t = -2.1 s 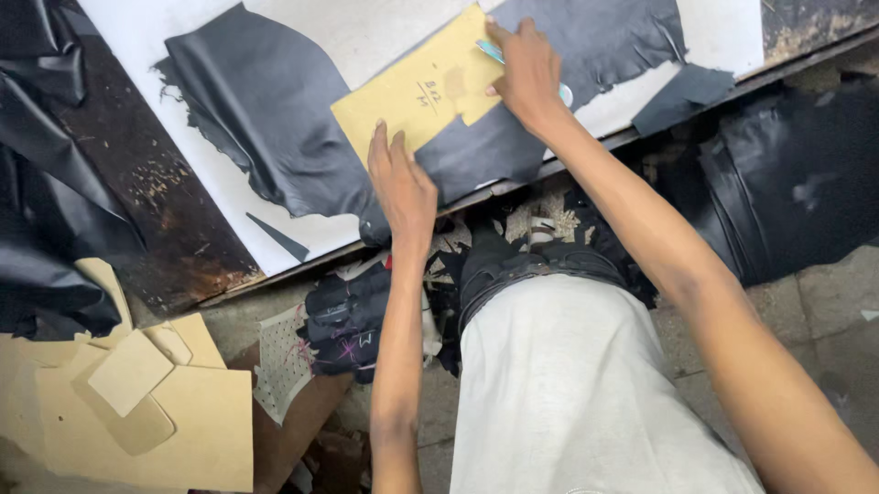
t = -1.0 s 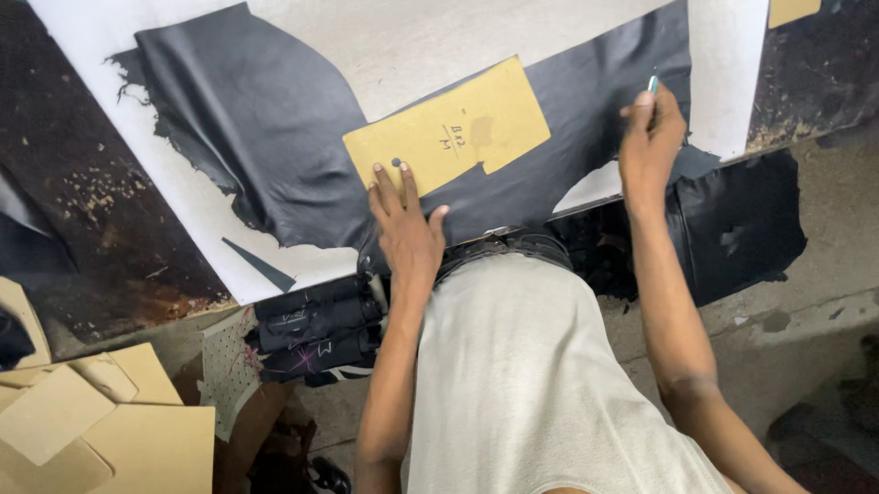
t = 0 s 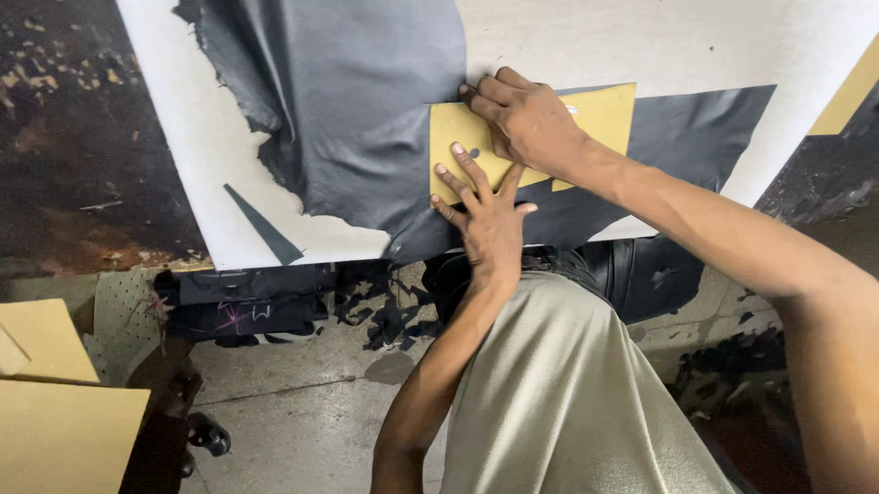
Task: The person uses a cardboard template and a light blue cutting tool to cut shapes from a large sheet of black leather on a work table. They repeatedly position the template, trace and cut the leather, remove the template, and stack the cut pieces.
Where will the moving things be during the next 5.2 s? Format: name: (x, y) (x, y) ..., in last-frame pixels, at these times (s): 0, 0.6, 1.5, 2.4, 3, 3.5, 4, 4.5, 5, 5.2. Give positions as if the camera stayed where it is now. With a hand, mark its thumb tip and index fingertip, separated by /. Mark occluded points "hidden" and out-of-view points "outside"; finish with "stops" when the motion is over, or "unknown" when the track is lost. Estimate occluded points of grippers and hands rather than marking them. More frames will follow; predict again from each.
large notched yellow cardboard template: (538, 137) (547, 141) (577, 136) (584, 145) (578, 129) (577, 129) (572, 133) (561, 129) (578, 128) (582, 126)
light blue cutting tool: (522, 104) (697, 90) (463, 132) (588, 148) (654, 156) (629, 157) (682, 106) (668, 139) (669, 188) (679, 183)
left hand: (534, 205)/(522, 147) (537, 186)/(531, 131) (532, 136)/(538, 108) (505, 123)/(543, 93) (497, 135)/(545, 84) (516, 138)/(552, 85) (629, 171)/(662, 106) (622, 160)/(658, 97) (619, 162)/(643, 110) (550, 184)/(556, 157)
right hand: (497, 123)/(470, 88) (713, 105)/(708, 93) (462, 131)/(466, 110) (505, 240)/(487, 207) (617, 187)/(588, 159) (648, 175)/(644, 161) (679, 112)/(689, 89) (668, 149)/(675, 125) (666, 191)/(671, 172) (675, 191)/(681, 174)

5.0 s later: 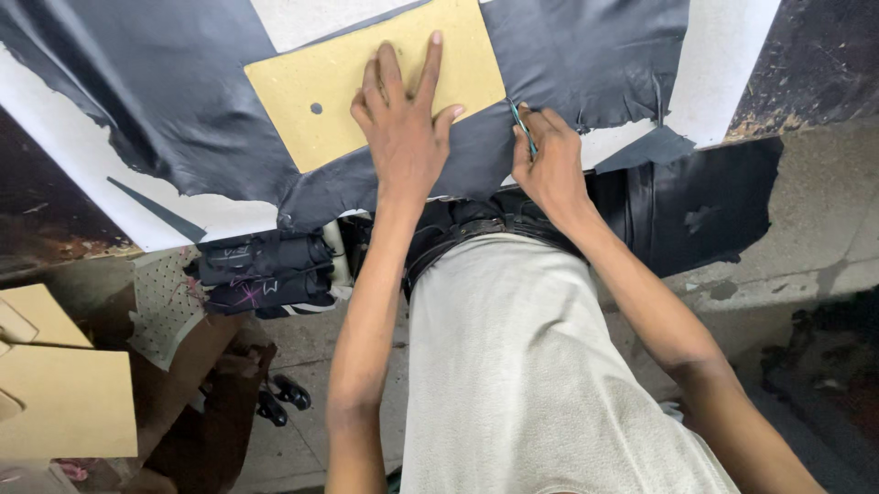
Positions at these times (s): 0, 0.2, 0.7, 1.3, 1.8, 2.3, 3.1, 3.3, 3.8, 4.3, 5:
large notched yellow cardboard template: (371, 82) (378, 78) (376, 87) (386, 93) (367, 92) (370, 91) (395, 96) (413, 190) (432, 180) (461, 208) (506, 152)
light blue cutting tool: (523, 126) (530, 117) (526, 96) (540, 92) (452, 108) (498, 98) (581, 68) (590, 15) outside (554, 30) (589, 205)
wide cut black leather panel: hidden hidden hidden hidden hidden hidden hidden (392, 83) (392, 83) (428, 82) (464, 200)
left hand: (455, 109)/(434, 40) (370, 154)/(357, 123) (321, 166)/(294, 147) (326, 168)/(299, 149) (341, 129)/(273, 133) (357, 126)/(259, 125) (317, 159)/(306, 151) (337, 223)/(325, 211) (376, 232)/(348, 198) (397, 227)/(386, 190) (400, 216)/(353, 171)
right hand: (521, 130)/(519, 106) (527, 129)/(529, 105) (495, 102)/(508, 94) (501, 102)/(517, 97) (480, 117)/(448, 91) (480, 133)/(432, 116) (570, 80)/(538, 59) (587, 21)/(590, 13) (503, 6)/outside (520, 54)/(536, 44) (568, 188)/(560, 187)

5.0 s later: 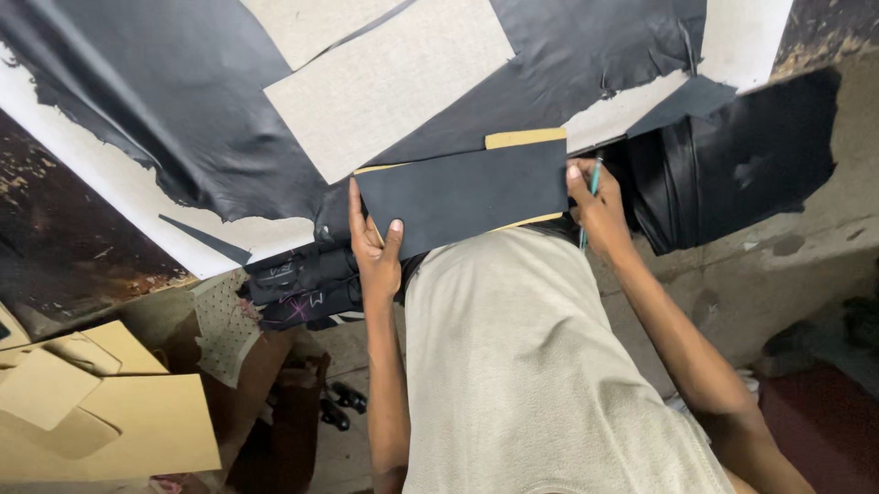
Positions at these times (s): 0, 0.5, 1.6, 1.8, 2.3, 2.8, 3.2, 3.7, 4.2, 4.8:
large notched yellow cardboard template: (501, 143) (531, 130) hidden hidden hidden hidden hidden hidden hidden hidden
light blue cutting tool: (593, 185) (599, 177) (378, 162) (336, 159) (322, 192) outside (645, 0) outside outside outside
large black leather sheet: (439, 134) (439, 134) (439, 134) (408, 172) (453, 135) (480, 138) (495, 116) (484, 89) (492, 92) (494, 92)
wide cut black leather panel: (464, 195) (478, 183) hidden hidden hidden hidden hidden hidden hidden hidden
left hand: (403, 217)/(355, 180) (413, 200)/(363, 157) (279, 269)/(266, 262) (288, 259)/(281, 260) (280, 255)/(279, 267) (286, 260)/(270, 266) (303, 240)/(293, 243) (286, 222)/(272, 217) (591, 104)/(535, 43) (378, 168)/(341, 135)

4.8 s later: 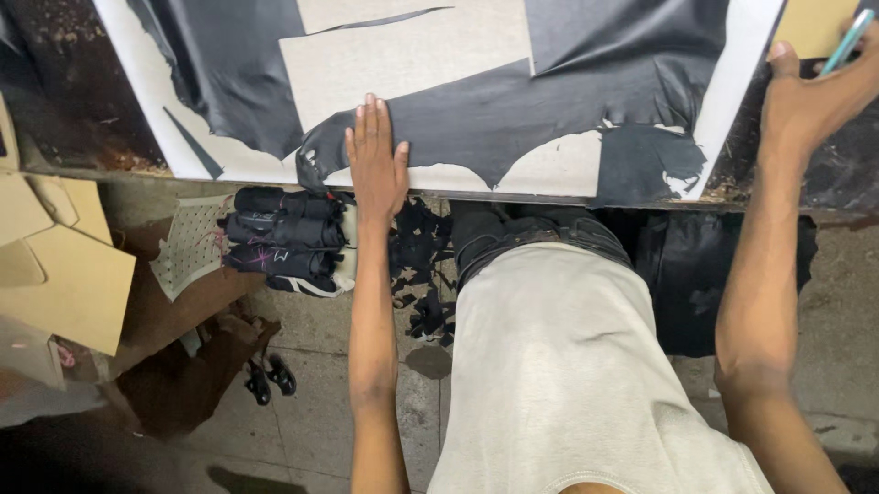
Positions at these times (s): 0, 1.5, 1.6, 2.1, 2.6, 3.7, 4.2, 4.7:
light blue cutting tool: (847, 43) (532, 134) (525, 134) (410, 111) (531, 98) (516, 179) (414, 79) (432, 154)
large black leather sheet: (529, 107) (489, 74) stops
narrow yellow cardboard template: (817, 25) (457, 114) (452, 114) (482, 124) (462, 127) (477, 98) (502, 97) (528, 95)
left hand: (407, 141)/(385, 102) (382, 149)/(373, 134) (380, 150)/(372, 135) (450, 189)/(430, 134) (451, 190)/(436, 126) (440, 107)/(499, 81) unknown
right hand: (777, 70)/(844, 46) (503, 132)/(513, 115) (501, 130)/(511, 116) (433, 131)/(405, 90) (498, 123)/(464, 81) (511, 180)/(517, 163) (416, 98)/(418, 77) (430, 164)/(432, 141)

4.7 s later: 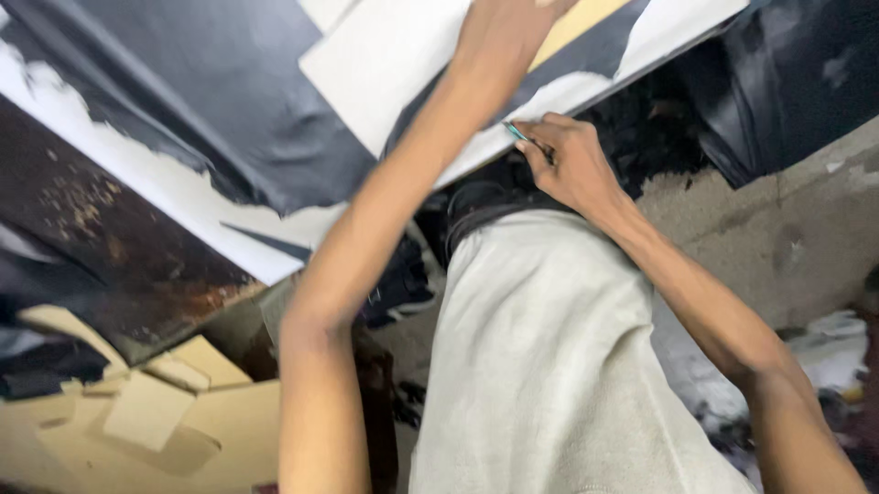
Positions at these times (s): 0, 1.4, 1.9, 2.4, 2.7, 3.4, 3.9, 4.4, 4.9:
light blue cutting tool: (525, 139) (591, 37) (548, 75) outside (631, 94) outside outside (683, 63) outside
large black leather sheet: (597, 48) (597, 48) (597, 48) (597, 48) (597, 48) (597, 48) outside outside (577, 10)
narrow yellow cardboard template: (577, 23) (542, 38) (545, 29) (494, 46) (490, 73) outside outside hidden hidden
left hand: (515, 40)/outside (469, 111)/(481, 80) (477, 82)/(498, 19) (470, 92)/(480, 26) (512, 93)/(492, 40) outside (537, 65)/(524, 68) (429, 143)/(419, 159) (464, 66)/(433, 42)
right hand: (528, 149)/(519, 124) (611, 51)/(588, 20) (511, 126)/(481, 119) (639, 34)/(600, 11) (638, 104)/(634, 84) outside outside (663, 93)/(684, 90) outside

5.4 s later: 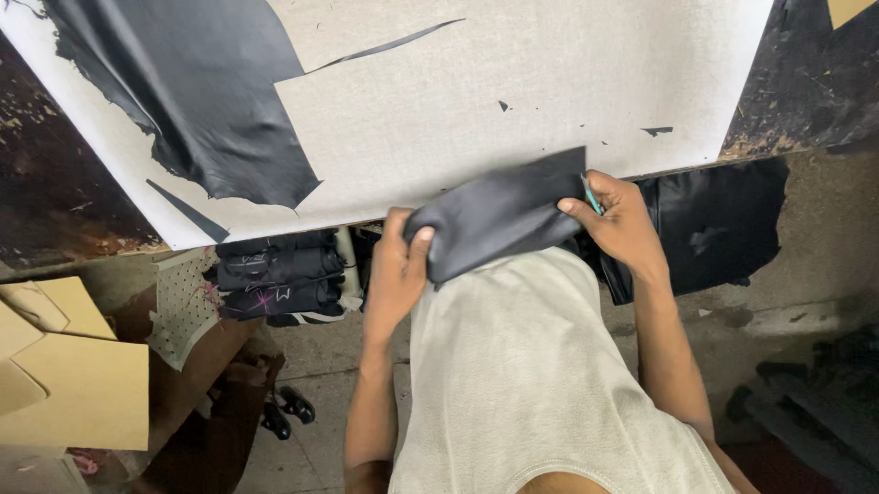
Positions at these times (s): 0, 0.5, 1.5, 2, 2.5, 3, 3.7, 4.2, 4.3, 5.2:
light blue cutting tool: (592, 196) (568, 128) (832, 45) (617, 85) (593, 107) (593, 100) (472, 179) (471, 167) (471, 164) (470, 142)
large black leather sheet: (497, 217) (488, 128) (491, 155) (490, 156) (497, 150) stops
narrow yellow cardboard template: hidden hidden (818, 2) (533, 89) (489, 116) (489, 108) (497, 92) (505, 101) (510, 98) (484, 97)
left hand: (431, 226)/(428, 225) (431, 132)/(412, 89) (449, 179)/(416, 145) (447, 180)/(419, 152) (441, 168)/(423, 146) (439, 161)/(426, 146) (443, 107)/(483, 96) (525, 85)/(498, 87) (521, 86)/(501, 94) (504, 75)/(491, 79)
right hand: (560, 205)/(582, 210) (540, 135)/(552, 125) (804, 68)/(830, 29) (605, 110)/(593, 74) (565, 110)/(574, 102) (566, 104)/(573, 95) (474, 185)/(467, 161) (407, 138)/(396, 120) (405, 139)/(395, 121) (439, 168)/(403, 147)

